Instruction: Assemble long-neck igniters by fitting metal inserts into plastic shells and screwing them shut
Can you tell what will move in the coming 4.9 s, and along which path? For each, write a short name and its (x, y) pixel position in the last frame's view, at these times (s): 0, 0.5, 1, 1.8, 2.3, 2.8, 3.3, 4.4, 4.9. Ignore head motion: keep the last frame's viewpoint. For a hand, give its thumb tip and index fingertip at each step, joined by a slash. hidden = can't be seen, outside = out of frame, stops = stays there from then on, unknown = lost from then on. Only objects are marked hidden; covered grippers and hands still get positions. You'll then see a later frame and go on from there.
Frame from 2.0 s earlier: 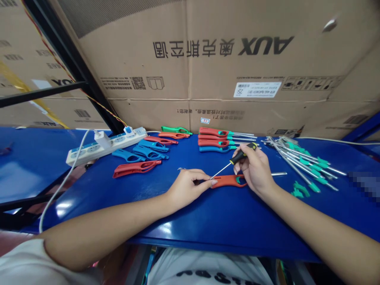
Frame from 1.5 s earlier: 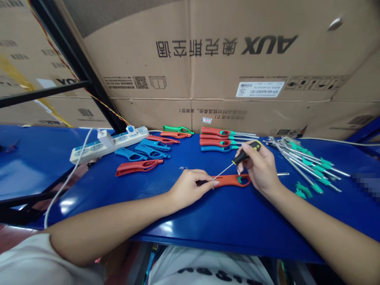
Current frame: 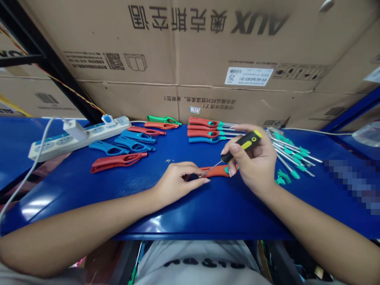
black and yellow screwdriver: (232, 154) (236, 148) (225, 145) (220, 143) (217, 148) (214, 149) (214, 150) stops
left hand: (209, 181)/(209, 176) (205, 174)/(207, 174) (206, 177)/(207, 177) (206, 185)/(209, 167) (206, 184)/(210, 170) (207, 185)/(211, 173) stops
right hand: (230, 143)/(235, 129) (238, 132)/(241, 128) (220, 153)/(227, 115) (217, 146)/(229, 116) (211, 152)/(218, 125) (208, 155)/(215, 129) (207, 159)/(213, 131) (208, 160)/(206, 130) (213, 152)/(207, 126)

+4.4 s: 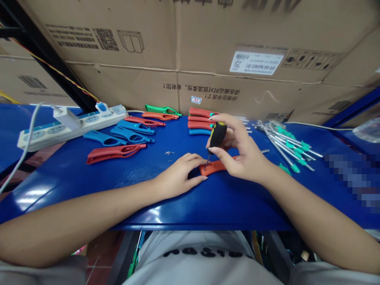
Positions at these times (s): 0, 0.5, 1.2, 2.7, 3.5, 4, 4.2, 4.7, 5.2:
black and yellow screwdriver: (214, 142) (215, 143) (215, 147) (218, 145) (220, 145) (216, 146) (218, 148) (222, 148) (225, 148)
right hand: (211, 152)/(210, 120) (217, 144)/(211, 115) (215, 148)/(209, 125) (229, 140)/(214, 118) (233, 138)/(215, 123) (227, 141)/(209, 124) (219, 146)/(212, 135) (218, 146)/(215, 133) (221, 143)/(215, 131)

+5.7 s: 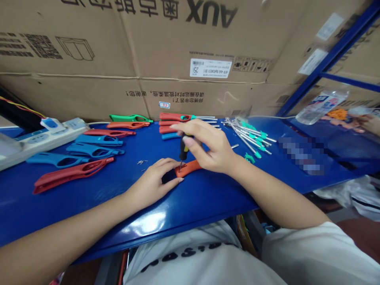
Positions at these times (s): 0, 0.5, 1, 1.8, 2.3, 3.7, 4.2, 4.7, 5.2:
right hand: (183, 143)/(173, 133) (189, 139)/(172, 129) (190, 135)/(169, 128) (188, 139)/(168, 130) (187, 145)/(164, 138) (185, 142)/(169, 133) (178, 149)/(174, 142) (173, 160)/(175, 147) (176, 158)/(168, 147)

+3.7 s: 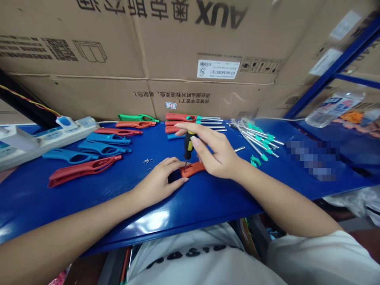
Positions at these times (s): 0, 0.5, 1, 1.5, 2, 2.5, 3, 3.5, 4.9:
orange long-neck igniter: (201, 166) (197, 168) (197, 169) (195, 169) (198, 168) (190, 171) (194, 169) (198, 168) (192, 170)
right hand: (192, 142)/(176, 133) (184, 149)/(181, 141) (180, 159)/(181, 147) (182, 157)/(175, 146) (187, 150)/(174, 150) (183, 156)/(173, 152) (187, 146)/(169, 142) (192, 142)/(173, 135) (182, 158)/(173, 151)

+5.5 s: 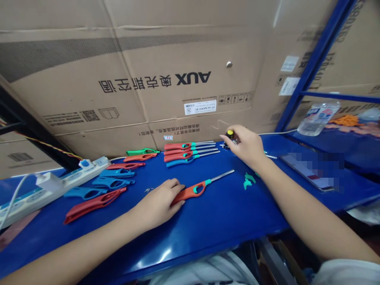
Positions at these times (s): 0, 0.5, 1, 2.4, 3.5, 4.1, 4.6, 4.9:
orange long-neck igniter: (195, 190) (183, 150) (183, 147) (184, 145) stops
left hand: (181, 200)/(186, 192) (171, 155)/(176, 152) (175, 150)/(175, 152) (176, 149)/(178, 147) (176, 150)/(176, 149) (178, 150)/(179, 145) (175, 149)/(176, 146) (175, 148)/(176, 144)
right hand: (222, 136)/(226, 134) (231, 134)/(235, 135) stops

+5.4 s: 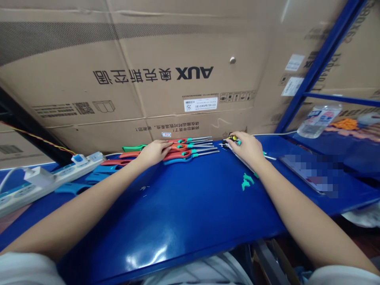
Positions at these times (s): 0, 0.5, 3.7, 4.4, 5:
black and yellow screwdriver: (232, 139) (223, 151) hidden hidden hidden
left hand: (171, 147)/(174, 144) (174, 149)/(173, 146) (176, 159)/(167, 142) (173, 152)/(164, 137) (170, 154)/(166, 138)
right hand: (228, 139)/(229, 137) (221, 153)/(222, 151) (205, 137)/(207, 134) (208, 138)/(209, 135) (223, 150)/(225, 148)

